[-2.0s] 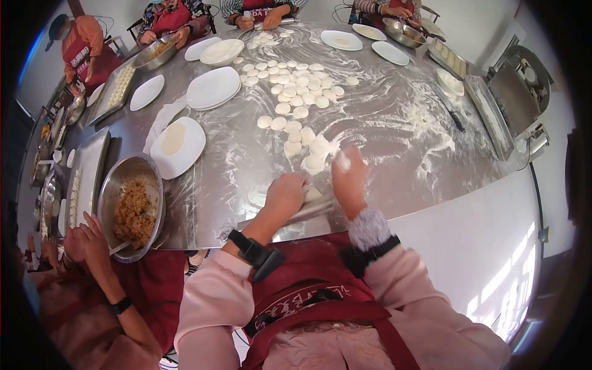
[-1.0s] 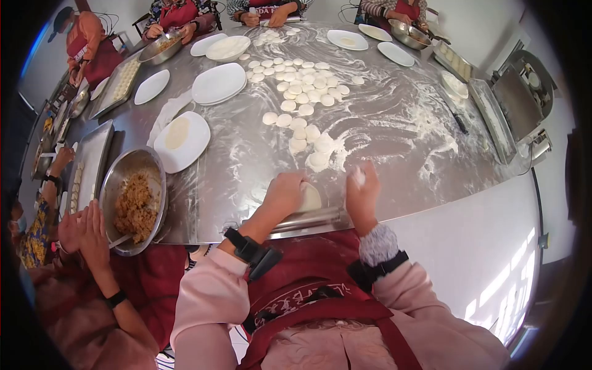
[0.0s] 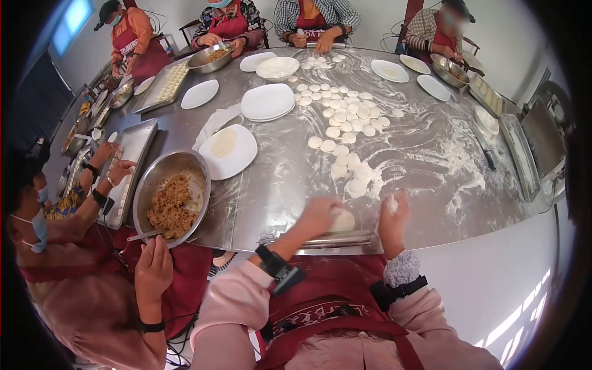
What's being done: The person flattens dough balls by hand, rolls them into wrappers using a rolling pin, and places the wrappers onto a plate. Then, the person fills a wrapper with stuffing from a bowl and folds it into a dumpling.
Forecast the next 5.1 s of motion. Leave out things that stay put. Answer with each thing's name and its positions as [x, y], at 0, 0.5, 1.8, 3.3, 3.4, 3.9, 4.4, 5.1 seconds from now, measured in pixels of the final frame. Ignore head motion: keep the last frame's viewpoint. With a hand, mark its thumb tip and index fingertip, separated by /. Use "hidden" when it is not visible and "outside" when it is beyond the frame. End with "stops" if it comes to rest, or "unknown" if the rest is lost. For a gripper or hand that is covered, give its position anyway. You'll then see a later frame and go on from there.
steel rolling pin: [328, 240] [336, 233] [334, 242] [322, 223] [330, 225] [333, 230] [335, 233] [327, 226]
round dough piece: [340, 220] [233, 142] stops
round dough piece: [356, 188] [356, 187] [345, 226] [345, 225] [347, 225] [351, 214] [348, 217] [349, 224]
left hand: [339, 209]/[339, 204] [352, 181]/[357, 174] [343, 214]/[340, 214] [347, 206]/[347, 201] stops
right hand: [385, 195]/[387, 193] [382, 187]/[386, 188] [387, 204]/[390, 202] [370, 167]/[376, 164] [373, 172]/[378, 171] [377, 182]/[383, 181] [381, 187]/[386, 185] [373, 174]/[378, 171]

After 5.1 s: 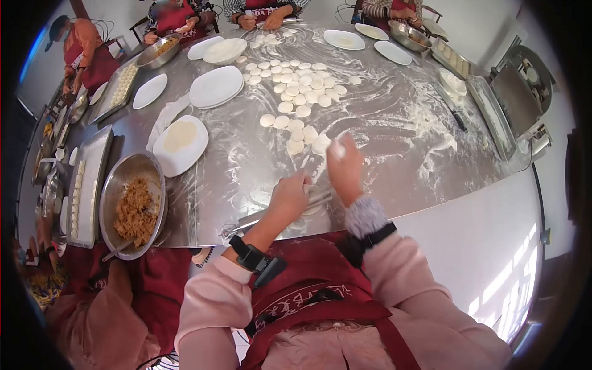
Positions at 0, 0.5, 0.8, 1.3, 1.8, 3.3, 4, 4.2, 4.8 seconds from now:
steel rolling pin: [289, 207] [287, 226] [296, 219] [300, 221] [297, 212] [287, 203] [297, 217] [286, 204] [299, 217]
round dough piece: [313, 202] [251, 154] [178, 131] stops
round dough piece: [320, 144] [320, 144] [320, 144] [302, 184] [310, 192] [312, 203] [309, 197] [311, 202] [308, 197]
left hand: [306, 187]/[306, 182] [235, 149]/[232, 141] [261, 142]/[258, 130] [294, 184]/[298, 171] [309, 191]/[308, 190] [308, 176]/[306, 173] [298, 191]/[298, 188] [305, 181]/[307, 175] [297, 186]/[298, 183]
right hand: [330, 145]/[336, 142] [350, 174]/[351, 175] [343, 164]/[348, 162] [346, 167]/[349, 166] [336, 151]/[342, 152] [327, 140]/[333, 138] [344, 164]/[348, 162] [329, 140]/[335, 137] [342, 165]/[348, 161]

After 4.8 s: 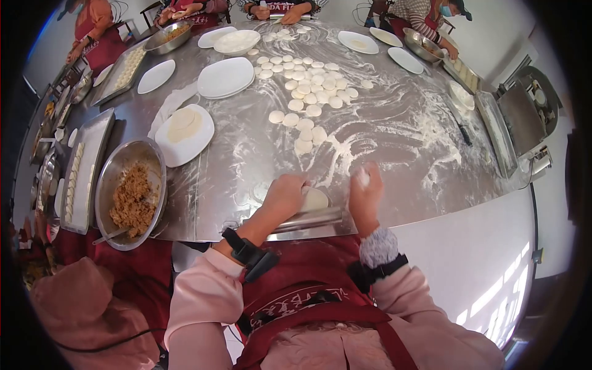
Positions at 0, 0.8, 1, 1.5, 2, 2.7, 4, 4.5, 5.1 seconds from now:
steel rolling pin: [303, 219] [291, 205] [303, 224] [294, 224] [306, 218] [298, 222] [301, 223] [300, 221] [291, 204]
round dough piece: [314, 200] [310, 208] [309, 200] [299, 188] [183, 125] stops
round dough piece: [303, 146] [303, 146] [303, 146] [303, 146] [303, 145] [277, 185] [317, 203] stops
left hand: [304, 187]/[304, 185] [312, 182]/[314, 177] [301, 189]/[304, 185] [296, 178]/[295, 174] [307, 151]/[312, 141] [279, 184]/[277, 177] [307, 193]/[306, 191] [307, 197]/[307, 193] [312, 185]/[312, 181]
right hand: [352, 170]/[358, 166] [340, 144]/[347, 142] [353, 173]/[361, 168] [357, 176]/[359, 174] [352, 167]/[358, 165] [354, 169]/[357, 167] [355, 178]/[359, 176] [355, 173]/[359, 169] [336, 142]/[343, 139]

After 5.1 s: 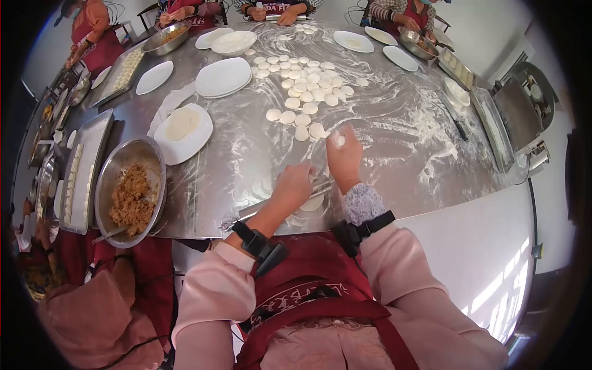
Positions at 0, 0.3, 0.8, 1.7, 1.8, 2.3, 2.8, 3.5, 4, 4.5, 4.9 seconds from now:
steel rolling pin: [289, 198] [299, 219] [299, 214] [300, 219] [294, 205] [292, 202] [290, 202] [295, 215] stops
round dough piece: [312, 200] [308, 197] [312, 196] [310, 196] [314, 193] [312, 204] [310, 205] [310, 195] [183, 124] stops
round dough piece: [302, 133] [302, 133] [302, 133] [302, 133] [302, 133] [302, 133] [302, 133] [302, 133] [302, 133] [295, 172] [303, 191]
left hand: [310, 180]/[309, 176] [301, 186]/[301, 183] [304, 188]/[308, 185] [302, 186]/[304, 182] [306, 183]/[309, 179] [311, 180]/[315, 178] [309, 180]/[312, 175] [304, 186]/[304, 179] [266, 140]/[268, 129] [292, 172]/[292, 164] [300, 188]/[302, 182]
right hand: [332, 136]/[339, 133] [353, 175]/[358, 171] [349, 165]/[356, 162] [353, 173]/[357, 166] [342, 153]/[346, 147] [339, 144]/[345, 144] [338, 143]/[343, 143] [351, 165]/[355, 162] [345, 160]/[351, 154] stops

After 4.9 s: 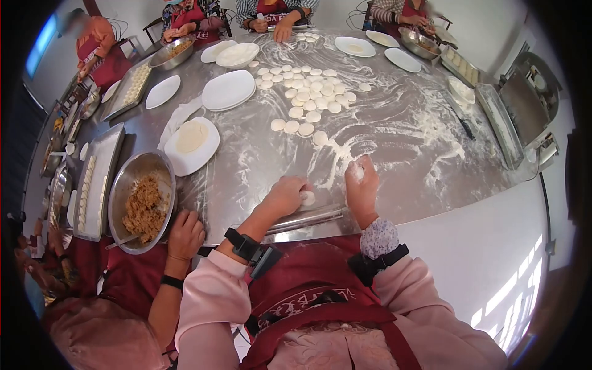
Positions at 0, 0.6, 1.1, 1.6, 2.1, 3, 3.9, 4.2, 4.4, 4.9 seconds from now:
steel rolling pin: [302, 219] [303, 221] [296, 210] [292, 205] [291, 205] [296, 210] [305, 220] [304, 218] [302, 215] [294, 209]
round dough piece: [307, 198] [311, 201] [313, 199] hidden hidden hidden [321, 203] [319, 200] [322, 198] [319, 210]
left hand: [304, 195]/[306, 190] [309, 196]/[305, 192] [316, 193]/[312, 189] [314, 184]/[312, 180] [317, 181]/[316, 176] [312, 188]/[311, 185] [316, 196]/[314, 193] [313, 191]/[314, 189] [319, 193]/[320, 190] [323, 186]/[323, 184]
right hand: [348, 167]/[353, 162] [348, 168]/[354, 168] [338, 152]/[344, 151] [332, 141]/[338, 138] [332, 138]/[338, 139] [341, 153]/[345, 150] [349, 169]/[353, 167] [350, 170]/[354, 166] [345, 161]/[350, 159] [338, 151]/[343, 149]

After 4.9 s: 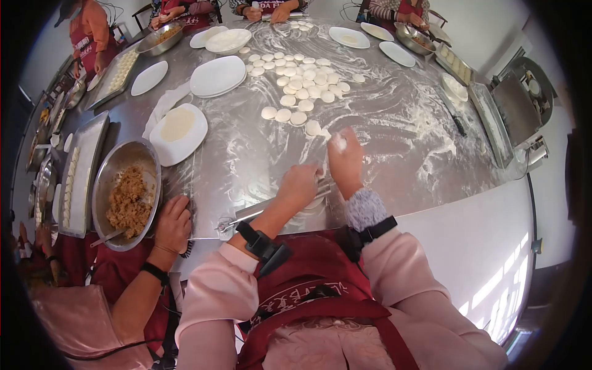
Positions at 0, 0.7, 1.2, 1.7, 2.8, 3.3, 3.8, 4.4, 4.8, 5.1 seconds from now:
steel rolling pin: [287, 201] [297, 217] [297, 218] [296, 216] [297, 220] [293, 220] [294, 214] stops
round dough piece: [312, 203] [311, 193] [309, 197] [309, 194] [309, 193] [298, 188] [177, 124] stops
round dough piece: [313, 128] [313, 128] [313, 128] [313, 128] [313, 128] [313, 128] [313, 128] [287, 183] [309, 195] [313, 195]
left hand: [316, 177]/[316, 175] [299, 181]/[302, 176] [301, 181]/[304, 179] [300, 180]/[302, 176] [297, 180]/[303, 175] [293, 178]/[293, 174] [285, 137]/[288, 118] [282, 182]/[283, 171] [307, 189]/[305, 186] [311, 185]/[310, 184]
right hand: [334, 142]/[339, 140] [347, 164]/[352, 164] [350, 170]/[354, 169] [348, 165]/[353, 162] [350, 170]/[353, 169] [353, 171]/[354, 169] [346, 160]/[351, 159] [348, 163]/[350, 163] [345, 159]/[350, 157] [346, 164]/[349, 161]

